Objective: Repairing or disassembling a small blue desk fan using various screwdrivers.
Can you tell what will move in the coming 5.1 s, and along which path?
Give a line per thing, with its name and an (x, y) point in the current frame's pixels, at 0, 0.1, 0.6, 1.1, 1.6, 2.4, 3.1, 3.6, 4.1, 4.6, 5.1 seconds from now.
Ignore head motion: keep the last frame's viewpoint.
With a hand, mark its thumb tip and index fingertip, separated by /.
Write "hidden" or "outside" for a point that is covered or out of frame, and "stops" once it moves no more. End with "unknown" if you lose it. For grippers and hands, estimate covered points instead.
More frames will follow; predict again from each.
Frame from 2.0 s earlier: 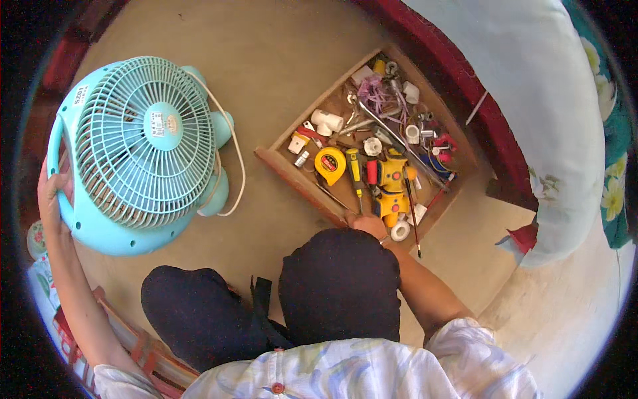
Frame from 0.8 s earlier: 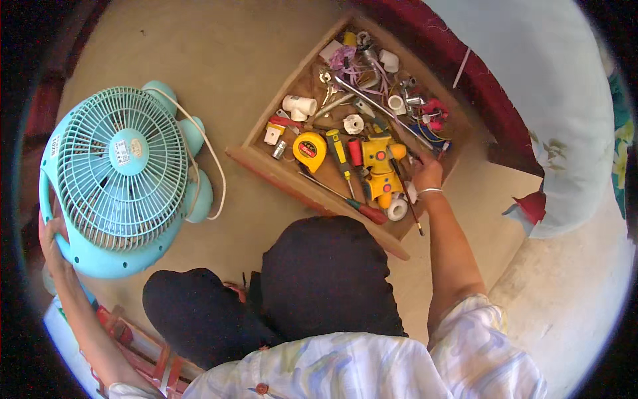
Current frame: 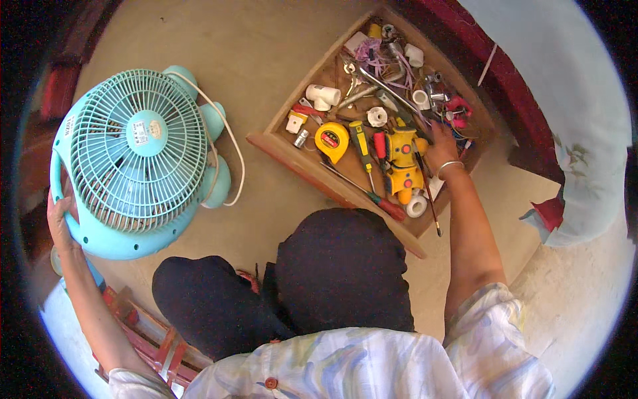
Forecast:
small blue desk fan: (135, 163) (133, 164) (138, 159) (131, 169) (132, 166) (132, 163) (137, 164) (130, 168) (132, 169) (104, 209) (101, 242)
yellow-handled screwdriver: hidden hidden hidden hidden (412, 129) (412, 129) (413, 137) (430, 108) (430, 98) (361, 203) (97, 334)
yellow plastic toy: (404, 163) (404, 163) (404, 163) (395, 174) stops
grey-green utility knife: (394, 107) (394, 107) (394, 107) (394, 107) (367, 129) (352, 135) (333, 167) stops
left hand: (66, 197)/(64, 170) (65, 198)/(64, 172) (65, 198)/(64, 173) (62, 204)/(61, 171) (63, 204)/(62, 170) (60, 202)/(60, 178) (65, 202)/(63, 176) (63, 203)/(63, 177) (64, 208)/(63, 171) (62, 238)/(57, 219) (70, 248)/(61, 224)
right hand: (430, 143)/(434, 118) (429, 143)/(432, 121) (372, 178)/(381, 157) (390, 141)/(397, 119) (384, 160)/(388, 123) (371, 161)/(366, 147) (425, 163)/(428, 157) (428, 141)/(422, 145) (419, 136)/(409, 137) (305, 222)/(308, 194) (111, 346)/(89, 323)

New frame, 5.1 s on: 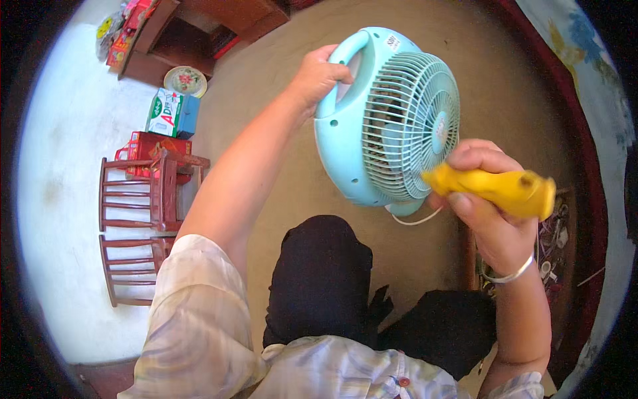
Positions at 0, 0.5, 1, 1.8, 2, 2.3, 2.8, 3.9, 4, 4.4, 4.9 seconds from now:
small blue desk fan: (387, 120) (386, 122) (393, 114) (402, 106) (420, 112) (416, 107) (474, 127) (465, 131) (464, 128) (453, 121) (457, 122)
wooden tool drawer: (528, 254) (528, 254) (528, 254) (528, 254) (528, 254) (528, 254) (528, 254) (528, 254) (528, 254) (567, 259) (557, 253)
yellow-handled screwdriver: (478, 187) (396, 137) (415, 131) (425, 121) (465, 128) (447, 136) (502, 134) (443, 95) (443, 89) (428, 74) (432, 80)
left hand: (351, 77)/(357, 56) (355, 80)/(360, 60) (359, 72)/(364, 55) (365, 66)/(374, 46) (394, 71)/(399, 50) (389, 64)/(392, 32) (459, 132)/(466, 107) (421, 104)/(443, 89) (419, 99)/(441, 84) (405, 85)/(428, 73) (413, 93)/(432, 78)
right hand: (448, 202)/(453, 164) (401, 146)/(392, 122) (430, 144)/(417, 117) (429, 133)/(421, 120) (493, 132)/(475, 115) (459, 157)/(457, 140) (529, 118)/(499, 125) (502, 290)/(508, 280) (491, 292)/(492, 282) (483, 299)/(478, 286) (490, 274)/(482, 267)

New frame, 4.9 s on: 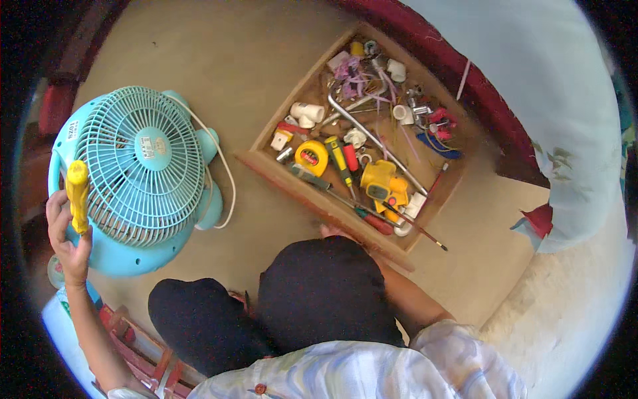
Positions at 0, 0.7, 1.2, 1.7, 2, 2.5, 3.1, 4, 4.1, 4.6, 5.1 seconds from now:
small blue desk fan: (130, 180) (129, 185) (127, 192) (98, 217) (96, 264) (105, 251) (95, 369) hidden hidden hidden hidden
wooden tool drawer: (357, 143) (393, 81) (391, 73) (406, 68) (148, 141) (148, 141) (148, 141) (148, 141) (148, 141) (148, 141) hidden
yellow-handled screwdriver: (78, 202) (85, 206) (93, 209) (108, 224) (112, 265) (130, 300) hidden hidden hidden hidden hidden
left hand: (82, 227)/(74, 207) (84, 230)/(75, 215) (92, 236)/(81, 221) (99, 267)/(86, 257) (113, 282)/(99, 274) (86, 239)/(89, 230) (110, 392)/(107, 373) unknown
right hand: (331, 217)/(326, 213) (408, 96)/(396, 90) (384, 75)/(371, 66) (365, 50)/(363, 39) (127, 147)/(135, 156) (127, 305)/(127, 289) unknown

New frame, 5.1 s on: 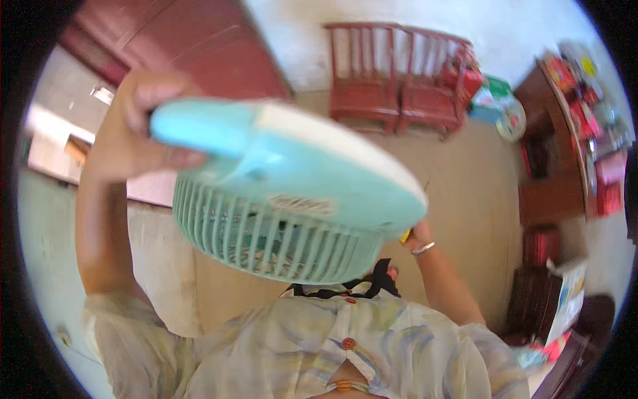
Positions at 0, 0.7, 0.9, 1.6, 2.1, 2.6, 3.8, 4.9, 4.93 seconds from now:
small blue desk fan: (289, 190) (157, 181) (162, 189) (152, 197) (152, 181) (132, 185) (126, 178) stops
yellow-handled screwdriver: (407, 234) (205, 183) (175, 170) (145, 158) (149, 152) (126, 144) (119, 147) (124, 150) (124, 149)
left hand: (201, 162)/(191, 127) (136, 177)/(136, 168) (142, 186)/(141, 179) (134, 195)/(133, 197) (137, 185)/(137, 187) (124, 185)/(123, 186) (118, 182)/(117, 186) (123, 181)/(124, 190) (124, 182)/(124, 191)
right hand: (404, 207)/(394, 200) (220, 196)/(201, 162) (196, 178)/(167, 157) (161, 158)/(144, 150) (144, 145)/(142, 147) (133, 146)/(128, 143) (125, 139)/(118, 144) (124, 149)/(123, 151) (123, 149)/(123, 155)

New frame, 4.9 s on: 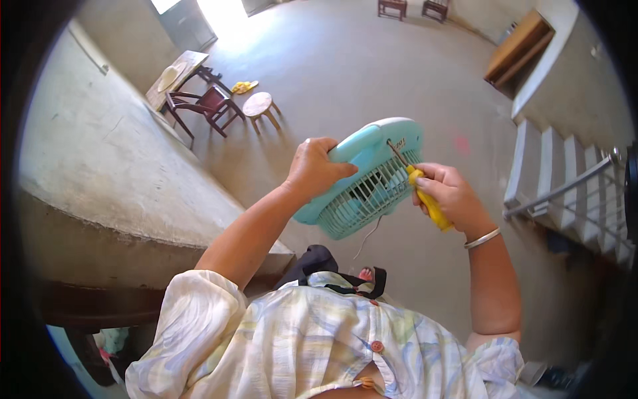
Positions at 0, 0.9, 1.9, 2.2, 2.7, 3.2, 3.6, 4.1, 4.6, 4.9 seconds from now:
small blue desk fan: (361, 178) (340, 136) (363, 105) (405, 111) (416, 113) (409, 106) (410, 108) (406, 66) (416, 76) (398, 68)
yellow-handled screwdriver: (419, 184) (381, 125) (387, 74) (447, 78) (459, 73) (449, 74) (449, 75) (438, 50) (453, 56) (428, 54)
round wooden stool: (259, 108) (259, 108) (259, 108) (259, 108) (289, 204) (276, 187) (309, 217) (285, 233) (233, 160) (230, 135)
left hand: (350, 170)/(341, 159) (331, 132)/(321, 126) (374, 91)/(371, 84) (329, 155)/(327, 156) (290, 243)/(300, 260) (275, 219)/(277, 224) (302, 251)/(303, 255) (273, 268)/(274, 272) (220, 181)/(220, 187) (219, 152)/(218, 159)
right hand: (416, 185)/(412, 171) (381, 135)/(386, 121) (394, 86)/(390, 79) (447, 93)/(450, 86) (446, 72)/(452, 75) (438, 75)/(444, 77) (438, 69)/(444, 73) (425, 53)/(431, 54) (444, 47)/(449, 53) (421, 47)/(427, 52)

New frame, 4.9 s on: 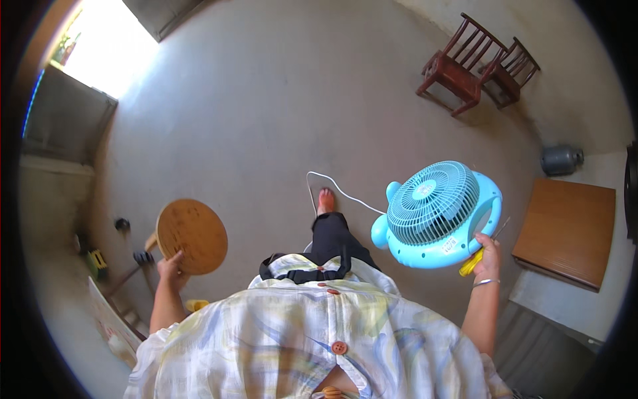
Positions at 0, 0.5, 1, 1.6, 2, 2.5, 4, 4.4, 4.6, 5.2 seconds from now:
small blue desk fan: (439, 214) (442, 132) (445, 98) (409, 50) (400, 20) (385, 6) outside outside outside outside
yellow-handled screwdriver: (477, 256) (500, 168) (501, 129) (453, 50) (443, 18) (408, 0) outside outside outside outside
round wooden stool: (191, 237) (204, 248) (205, 149) (224, 181) (242, 114) (252, 78) (364, 105) (326, 26) (311, 15) (392, 23)
left hand: (181, 251)/(180, 251) (192, 255)/(189, 258) (193, 170)/(187, 176) (214, 205)/(204, 208) (231, 141)/(219, 149) (238, 110)/(225, 118) (356, 140)/(345, 148) (333, 73)/(329, 81) (317, 60)/(314, 68) (401, 61)/(408, 73)
right hand: (480, 232)/(480, 230) (491, 143)/(492, 142) (486, 107)/(487, 103) (438, 49)/(439, 48) (428, 16)/(430, 16) (398, 4)/(400, 6) outside outside outside outside

